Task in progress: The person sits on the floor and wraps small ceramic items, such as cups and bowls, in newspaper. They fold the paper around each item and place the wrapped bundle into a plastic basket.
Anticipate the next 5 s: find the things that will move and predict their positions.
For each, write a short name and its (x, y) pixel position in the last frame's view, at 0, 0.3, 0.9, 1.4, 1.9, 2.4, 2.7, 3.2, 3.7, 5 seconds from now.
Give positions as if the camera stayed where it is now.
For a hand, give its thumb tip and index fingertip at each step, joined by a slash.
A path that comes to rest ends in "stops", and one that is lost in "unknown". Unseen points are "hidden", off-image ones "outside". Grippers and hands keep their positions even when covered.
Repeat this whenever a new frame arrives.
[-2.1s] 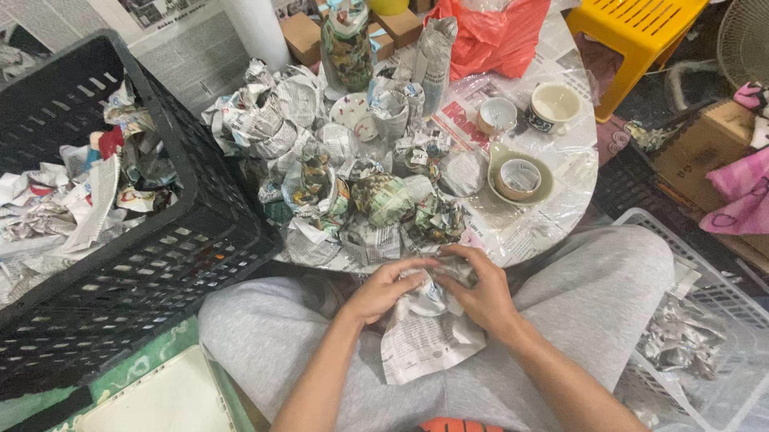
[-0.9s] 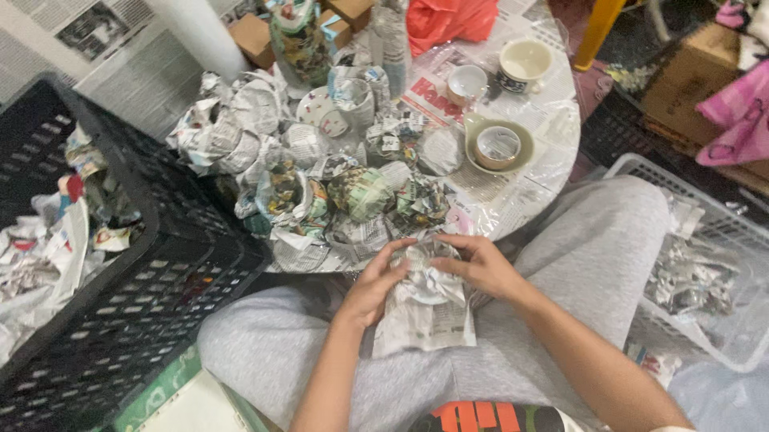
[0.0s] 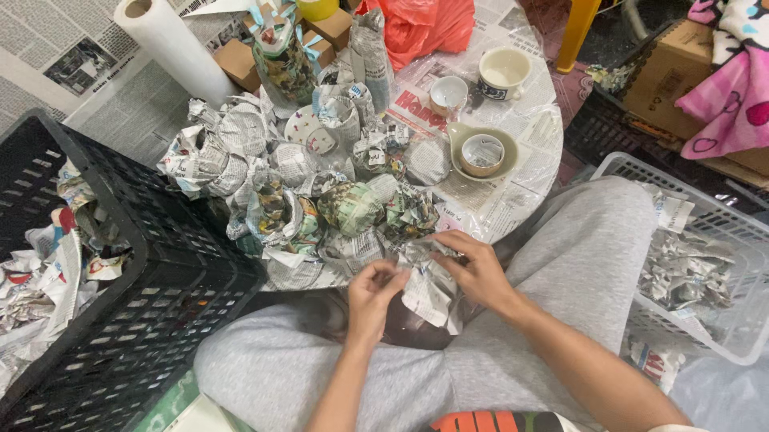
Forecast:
newspaper-wrapped small cup: (428, 282) (441, 287) (430, 293) (411, 288) (414, 289) (418, 282) (404, 278) (419, 272) (453, 245) hidden
left hand: (405, 275)/(398, 274) (416, 303)/(432, 269) (424, 274)/(402, 238) (389, 258)/(390, 244) (406, 267)/(412, 255) (415, 269)/(414, 257) (402, 264)/(406, 253) (387, 257)/(416, 255) (421, 229)/(437, 242) (415, 166)/(393, 111)
right hand: (436, 260)/(427, 238) (442, 257)/(435, 236) (437, 277)/(422, 256) (442, 248)/(421, 237) (416, 321)/(414, 301) (417, 285)/(410, 244) (408, 312)/(401, 284) (415, 288)/(436, 277) (442, 238)/(450, 231) (398, 136)/(408, 144)

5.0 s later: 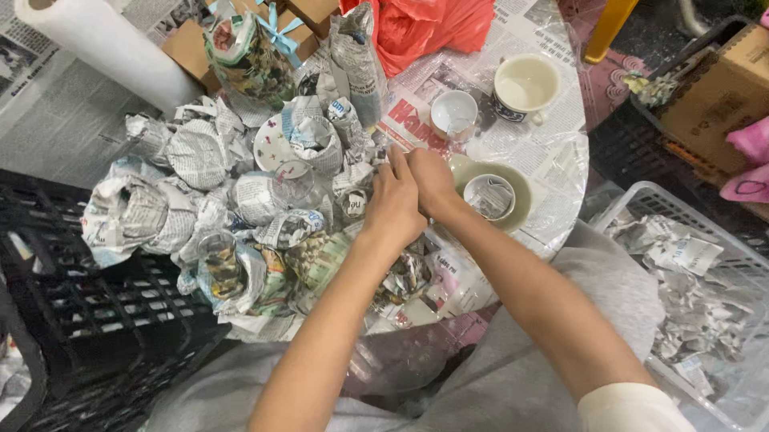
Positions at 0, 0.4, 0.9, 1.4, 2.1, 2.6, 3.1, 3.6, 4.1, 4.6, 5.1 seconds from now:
newspaper sheet with blue headline: (489, 197) (489, 197) (475, 201) (478, 197) (413, 227) (362, 324) (363, 331) (355, 305) (365, 317) (363, 315) (357, 340)
left hand: (412, 213)/(389, 145) (400, 205)/(390, 149) (449, 221)/(460, 188) (462, 220)/(465, 200) (413, 253)/(401, 210) (315, 343)/(299, 299) (339, 368)/(332, 302) (331, 343)/(326, 306) (319, 331)/(320, 314) (301, 326)/(299, 303) (273, 328)/(260, 319)
right hand: (395, 167)/(406, 174) (403, 181)/(398, 158) (498, 196)/(499, 191) (495, 190)/(497, 186) (434, 247)/(439, 210) (391, 336)/(379, 301) (381, 346)/(374, 332) (397, 309)/(393, 291) (401, 330)/(387, 283) (421, 281)/(411, 269) (427, 352)/(415, 339)

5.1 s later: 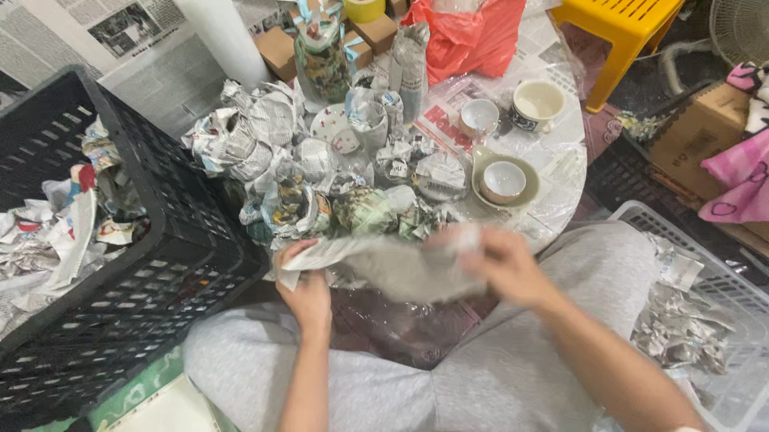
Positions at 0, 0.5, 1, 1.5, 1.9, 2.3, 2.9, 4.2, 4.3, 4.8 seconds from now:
newspaper sheet with blue headline: (390, 262) (393, 299) (424, 320) (395, 329) (397, 346) (401, 346) (383, 339) (400, 315) (403, 314) (407, 304)
small brown cup with white interior: (502, 182) (502, 182) (502, 170) (502, 165) (457, 179) (405, 243) (395, 285) (396, 279) (393, 277) (385, 280)
left hand: (318, 254)/(309, 244) (341, 252)/(350, 256) (372, 260)/(370, 273) (388, 279)/(384, 284) (390, 282)/(385, 287) (382, 274)/(387, 274) (353, 254)/(360, 254) (371, 280)/(378, 262) (373, 286)/(380, 261) (369, 279)/(369, 253)
right hand: (453, 253)/(443, 247) (458, 227)/(448, 206) (492, 189)/(496, 186) (494, 181)/(496, 176) (457, 206)/(456, 199) (426, 280)/(410, 266) (432, 311)/(409, 302) (427, 310)/(399, 300) (421, 313)/(395, 297) (428, 290)/(422, 254)

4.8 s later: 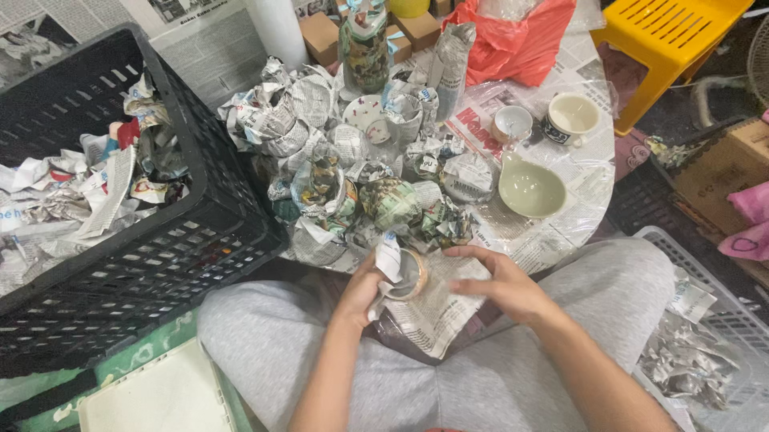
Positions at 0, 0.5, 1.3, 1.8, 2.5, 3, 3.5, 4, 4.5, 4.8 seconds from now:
newspaper sheet with blue headline: (427, 300) (428, 291) (433, 290) (438, 295) (415, 293) (421, 290) (417, 291) (418, 309) (440, 289) (435, 294)
left hand: (391, 271)/(393, 245) (408, 264)/(407, 246) (422, 280)/(419, 242) (431, 279)/(427, 263) (404, 281)/(400, 251) (419, 286)/(409, 263) (416, 287)/(412, 260) (414, 280)/(430, 282) (411, 271)/(435, 268) (407, 276)/(429, 267)
right hand: (453, 288)/(449, 253) (431, 284)/(455, 232) (450, 279)/(433, 251) (455, 283)/(446, 259) (425, 332)/(411, 280) (421, 315)/(422, 295) (425, 301)/(421, 287) (414, 330)/(430, 311) (445, 272)/(452, 289) (447, 269)/(450, 287)

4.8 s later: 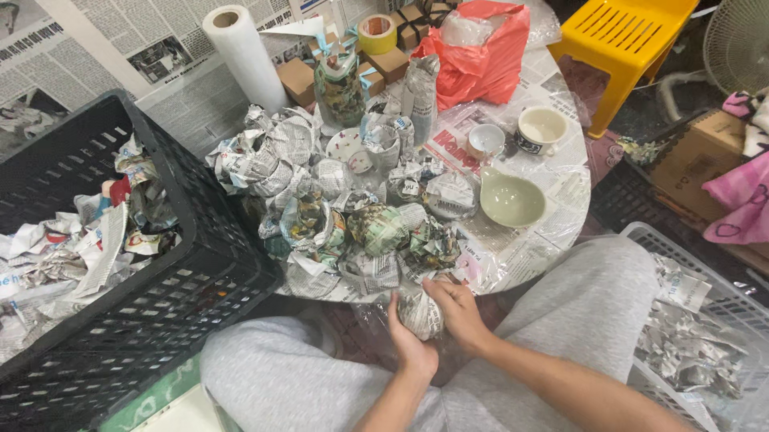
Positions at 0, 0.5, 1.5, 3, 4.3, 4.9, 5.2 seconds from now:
newspaper sheet with blue headline: (419, 311) (416, 316) (429, 318) (412, 312) (433, 319) stops
left hand: (391, 297)/(412, 286) (395, 296)/(408, 305) (406, 295)/(419, 299) (383, 299)/(397, 289) (408, 292)/(423, 313) (406, 298)/(423, 315) (408, 298)/(427, 311)
right hand: (427, 285)/(433, 302) (418, 294)/(423, 304) (423, 287)/(433, 309) (420, 288)/(419, 287) (430, 292)/(449, 311) (422, 304)/(436, 318) (426, 301)/(438, 317)

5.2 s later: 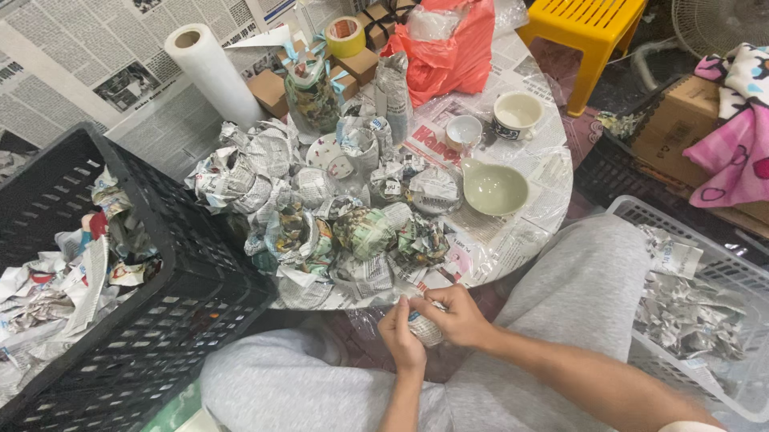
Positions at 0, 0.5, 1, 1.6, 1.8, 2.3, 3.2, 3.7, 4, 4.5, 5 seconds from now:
newspaper sheet with blue headline: (425, 324) (423, 321) (419, 319) (417, 318) (419, 324) (419, 322) (412, 325) (412, 324) (414, 313) stops
left hand: (399, 301)/(419, 311) (388, 303)/(408, 291) (405, 301)/(428, 286) (406, 297)/(431, 282) (420, 313)/(434, 291) (425, 322)/(432, 298) (410, 312)/(412, 286) (412, 305)/(418, 288) (406, 314)/(405, 286) (400, 310)/(396, 274) (398, 299)/(394, 269)
right hand: (417, 302)/(430, 316) (421, 295)/(435, 310) (422, 315)/(436, 322) (420, 325)/(435, 327) (421, 334)/(444, 332) (419, 345)/(443, 341) (408, 335)/(403, 317) (410, 326)/(418, 322) (406, 341)/(401, 304) (415, 347)/(400, 278) (418, 347)/(404, 273)

